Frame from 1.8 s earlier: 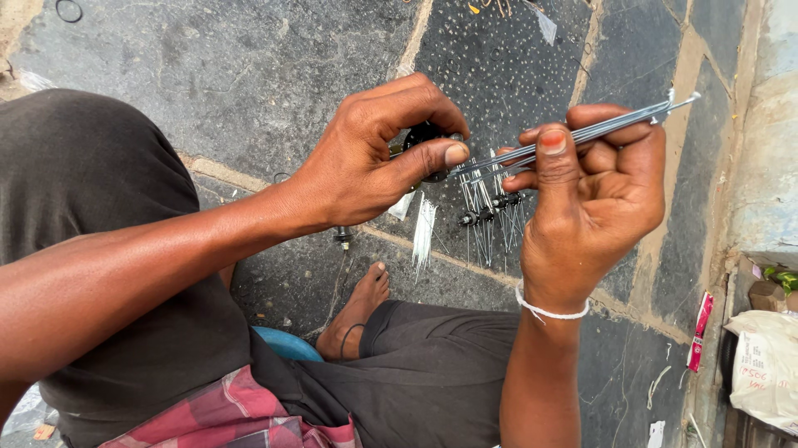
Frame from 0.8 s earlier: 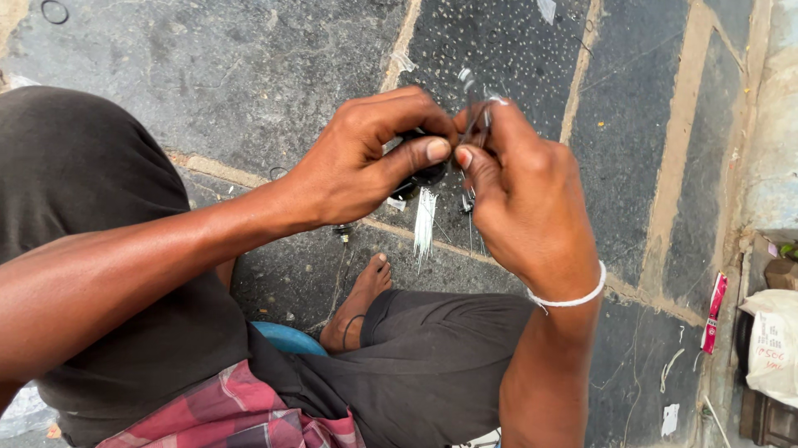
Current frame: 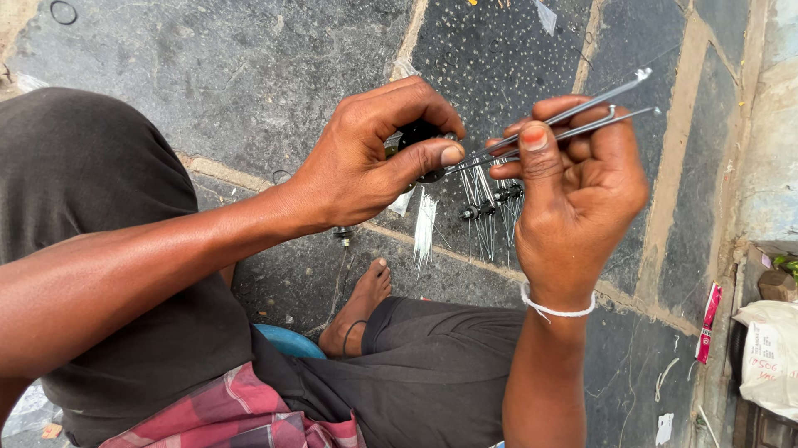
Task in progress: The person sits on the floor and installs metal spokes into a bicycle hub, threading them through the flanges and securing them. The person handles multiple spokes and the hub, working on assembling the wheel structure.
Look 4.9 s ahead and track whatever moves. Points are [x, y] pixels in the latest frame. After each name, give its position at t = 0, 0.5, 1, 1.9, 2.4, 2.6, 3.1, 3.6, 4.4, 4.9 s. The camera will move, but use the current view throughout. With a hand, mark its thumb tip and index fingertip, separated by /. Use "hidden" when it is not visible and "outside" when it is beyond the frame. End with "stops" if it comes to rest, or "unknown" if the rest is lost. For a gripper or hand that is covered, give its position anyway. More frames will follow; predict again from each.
black bicycle hub: [424, 144] [423, 146] [424, 154] [422, 140] [425, 137] [432, 136] [440, 144] stops
bunch of metal spokes: [555, 128] [561, 123] [550, 121] [511, 170] [420, 176] [411, 188] [535, 179] [516, 175] [522, 170] [534, 154]
left hand: [459, 155]/[456, 137] [455, 144]/[456, 131] [451, 143]/[457, 132] [462, 127]/[467, 114] [463, 114]/[469, 101] [467, 111]/[464, 108] [471, 117]/[473, 113] [469, 123]/[473, 120] [461, 117]/[464, 115] [467, 125]/[467, 118]
right hand: [533, 121]/[538, 117] [526, 118]/[526, 111] [518, 109]/[518, 113] [489, 161]/[502, 165] [411, 176]/[415, 176] [408, 170]/[414, 173] [521, 158]/[546, 178] [499, 157]/[531, 170] [501, 174]/[499, 164] [509, 136]/[524, 133]

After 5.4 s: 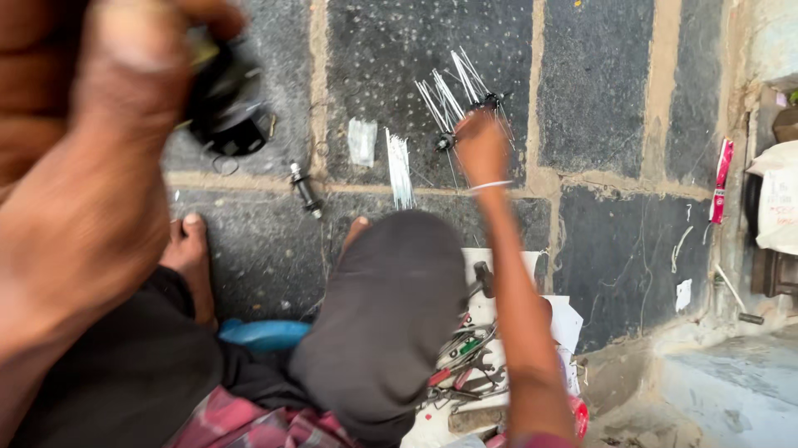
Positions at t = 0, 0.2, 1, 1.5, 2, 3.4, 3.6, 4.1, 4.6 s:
black bicycle hub: [224, 100] [188, 92] [221, 98] [210, 109] [211, 105] [264, 165] [251, 156] [261, 162] [258, 211]
bunch of metal spokes: hidden hidden [411, 162] [436, 150] [434, 160] [447, 230] [461, 224] [511, 204] [612, 163]
left hand: [169, 136]/[173, 92] [158, 113]/[178, 86] [205, 95]/[193, 61] [181, 88]/[190, 68] [154, 97]/[187, 90] [227, 133]/[225, 104] [218, 134]/[221, 118] [240, 119]/[233, 109] [257, 158]/[267, 136]
right hand: [470, 123]/[463, 127] [408, 176]/[419, 163] [413, 175]/[417, 167] [430, 161]/[432, 164] [429, 164]/[427, 166] [433, 236]/[428, 240] [435, 236]/[431, 239] [438, 232]/[433, 232] [610, 170]/[611, 175]

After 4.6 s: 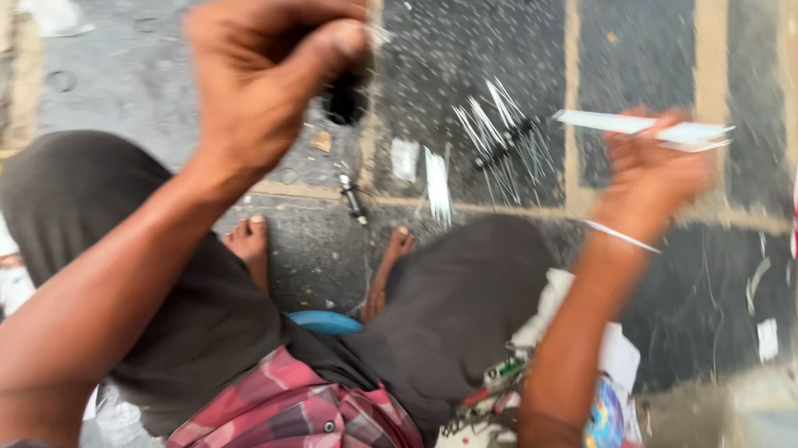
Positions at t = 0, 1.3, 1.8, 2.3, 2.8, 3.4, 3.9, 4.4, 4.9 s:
black bicycle hub: [343, 90] [324, 83] [303, 66] [297, 75] [308, 81] [311, 79] [312, 85] [319, 89] [316, 55]
bunch of metal spokes: [642, 127] [410, 53] [420, 65] [449, 59] [431, 51] [392, 60] [419, 52] [590, 82] [433, 183]
left hand: [348, 40]/[355, 31] [336, 31]/[345, 42] [316, 12]/[332, 27] [323, 27]/[338, 39] [335, 41]/[347, 47] [318, 23]/[344, 36] [314, 28]/[346, 42] [305, 29]/[341, 43] [315, 35]/[317, 46]
right hand: [641, 134]/[643, 138] [387, 53]/[405, 44] [403, 51]/[417, 43] [451, 39]/[479, 39] [416, 27]/[438, 28] [378, 59]/[380, 46] [396, 37]/[403, 30] [559, 98]/[555, 91] [431, 179]/[441, 184]

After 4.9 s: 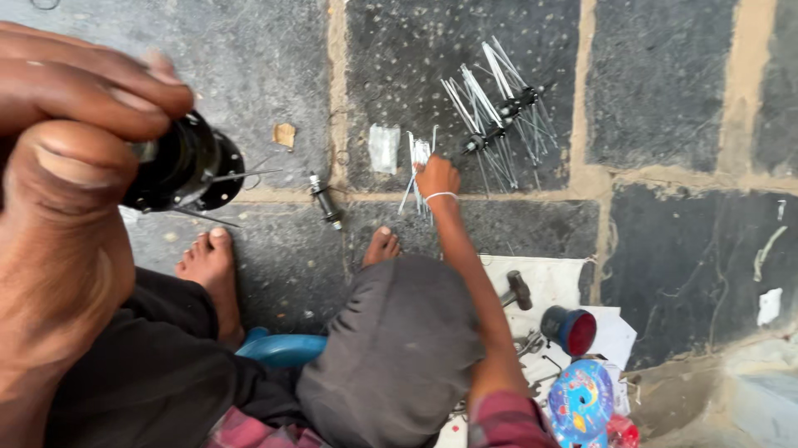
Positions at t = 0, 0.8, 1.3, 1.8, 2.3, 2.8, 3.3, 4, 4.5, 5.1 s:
black bicycle hub: [185, 164] [202, 266] [148, 329] outside [317, 308] [286, 299] [310, 319] [314, 324] [321, 328] [305, 322]
right hand: [416, 168]/[428, 171] [280, 249]/[311, 135] [408, 358]/[387, 337] [541, 362]/[541, 377] [448, 351]/[458, 287] [407, 301]/[408, 278] [352, 325]/[341, 297] [413, 251]/[411, 241] [340, 372]/[326, 356] [375, 353]/[367, 347]

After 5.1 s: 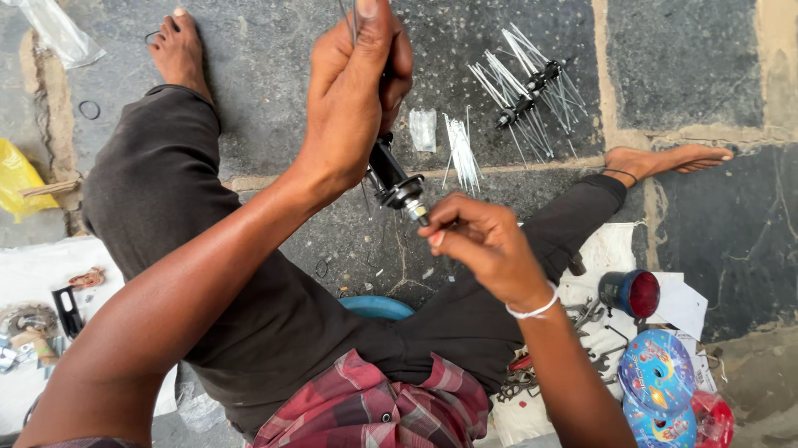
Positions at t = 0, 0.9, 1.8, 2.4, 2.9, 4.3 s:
black bicycle hub: [387, 172] [375, 159] [407, 183] [401, 179] [374, 127] [308, 142]
left hand: [366, 12]/[394, 79] outside/[368, 54] [443, 59]/[434, 114] [392, 54]/[414, 136] [317, 27]/[331, 94] [285, 47]/[305, 101]
right hand: [436, 241]/[429, 237] [462, 217]/[456, 210] [417, 250]/[394, 220] [438, 53]/[439, 73] [473, 147]/[486, 149] [462, 183]/[460, 195]

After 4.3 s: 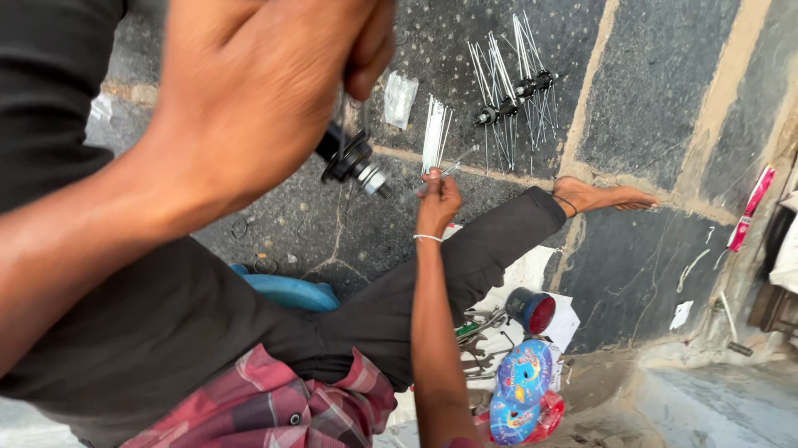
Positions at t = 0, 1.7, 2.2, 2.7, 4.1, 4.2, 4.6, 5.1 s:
black bicycle hub: [339, 149] hidden hidden hidden [384, 237] [383, 231] [384, 216] [387, 180]
bunch of metal spokes: [443, 174] [402, 195] [398, 174] [411, 182] [493, 245] [501, 269] [497, 274] [590, 278]
right hand: [434, 170]/[426, 181] [410, 180]/[408, 182] [396, 174]/[391, 182] [408, 178]/[407, 176] [502, 249]/[527, 228] [520, 275]/[543, 260] [506, 283]/[530, 271] [568, 256]/[604, 243]

